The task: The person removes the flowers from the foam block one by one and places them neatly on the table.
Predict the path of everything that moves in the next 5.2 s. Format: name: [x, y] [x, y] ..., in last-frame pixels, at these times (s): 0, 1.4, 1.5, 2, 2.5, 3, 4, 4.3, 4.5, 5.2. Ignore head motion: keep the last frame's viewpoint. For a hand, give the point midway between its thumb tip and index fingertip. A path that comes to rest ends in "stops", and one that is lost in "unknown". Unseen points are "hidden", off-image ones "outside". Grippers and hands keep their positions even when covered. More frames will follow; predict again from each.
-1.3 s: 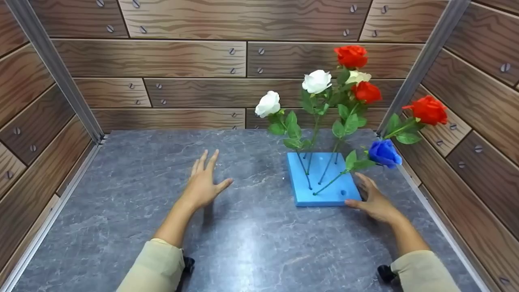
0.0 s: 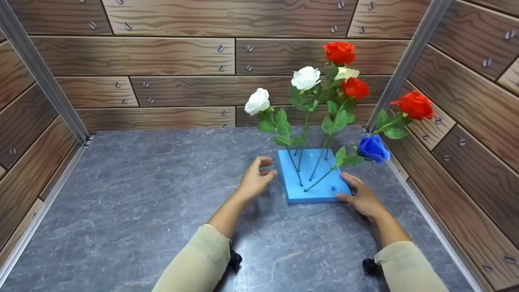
white rose with leafy stem: [281, 134] [281, 134] [281, 134] [281, 135] [276, 135] [272, 130] [264, 132] [264, 131] [266, 129] [261, 147]
left hand: [281, 170] [303, 170] [304, 170] [305, 171] [304, 167] [301, 162] [291, 163] [289, 165] [285, 165] [275, 176]

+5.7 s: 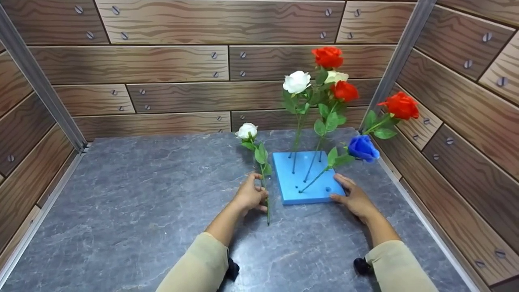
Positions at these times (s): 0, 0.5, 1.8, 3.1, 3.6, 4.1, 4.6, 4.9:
blue rose with leafy stem: [334, 163] [334, 163] [334, 163] [334, 163] [333, 164] [328, 161] [324, 154] [318, 148]
left hand: [274, 188] [276, 194] [279, 192] [315, 187] [317, 188] [317, 186] stops

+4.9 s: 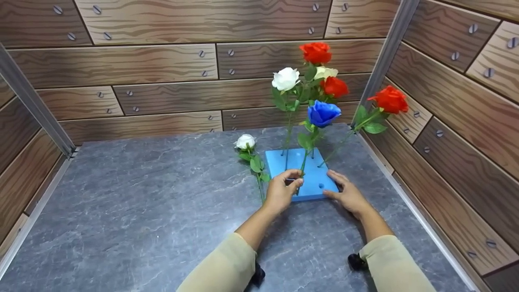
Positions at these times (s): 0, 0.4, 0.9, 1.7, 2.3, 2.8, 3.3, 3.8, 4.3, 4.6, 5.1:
blue rose with leafy stem: [310, 144] [298, 142] [286, 142] [259, 140] [253, 142] [243, 150] [237, 159] [237, 168] [235, 177] stops
left hand: [310, 180] [303, 178] [292, 178] [271, 178] [263, 179] [256, 180] [252, 184] [250, 190] [248, 197] [250, 198] [251, 202]

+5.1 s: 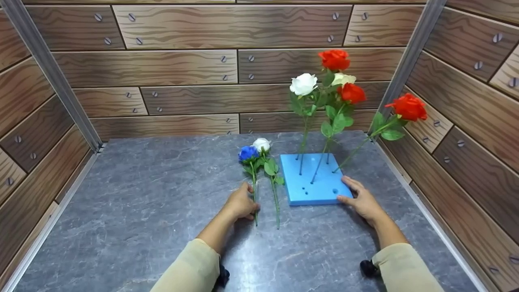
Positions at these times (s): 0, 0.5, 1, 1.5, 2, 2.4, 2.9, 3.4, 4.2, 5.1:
white rose with leafy stem: [306, 124] [306, 124] [306, 124] [306, 124] [306, 124] [306, 124] [306, 124] [308, 127] [312, 132] [284, 117]
left hand: [265, 203] [264, 199] [273, 184] [290, 176] [304, 171] [304, 170] [307, 168] [310, 169] [312, 169] [306, 160]

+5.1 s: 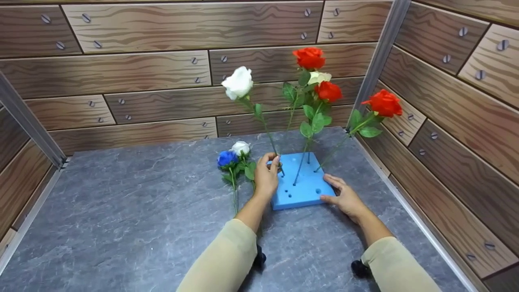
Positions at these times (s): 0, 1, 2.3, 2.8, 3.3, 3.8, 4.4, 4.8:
white rose with leafy stem: [261, 119] [263, 121] [242, 142] [239, 159] [225, 167] [212, 177] [216, 186] [218, 186]
left hand: [287, 161] [282, 166] [262, 181] [253, 196] [237, 203] [226, 209] [227, 215] [229, 215]

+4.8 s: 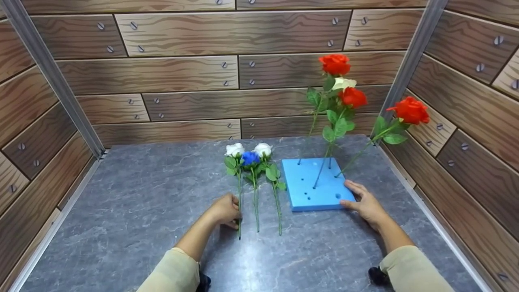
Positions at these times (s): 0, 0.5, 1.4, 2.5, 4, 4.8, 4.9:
red rose with leafy stem: [333, 134] [333, 134] [333, 134] [333, 134] [335, 136] [323, 139] [322, 139]
left hand: [249, 213] [250, 212] [272, 189] [314, 186] [325, 182] stops

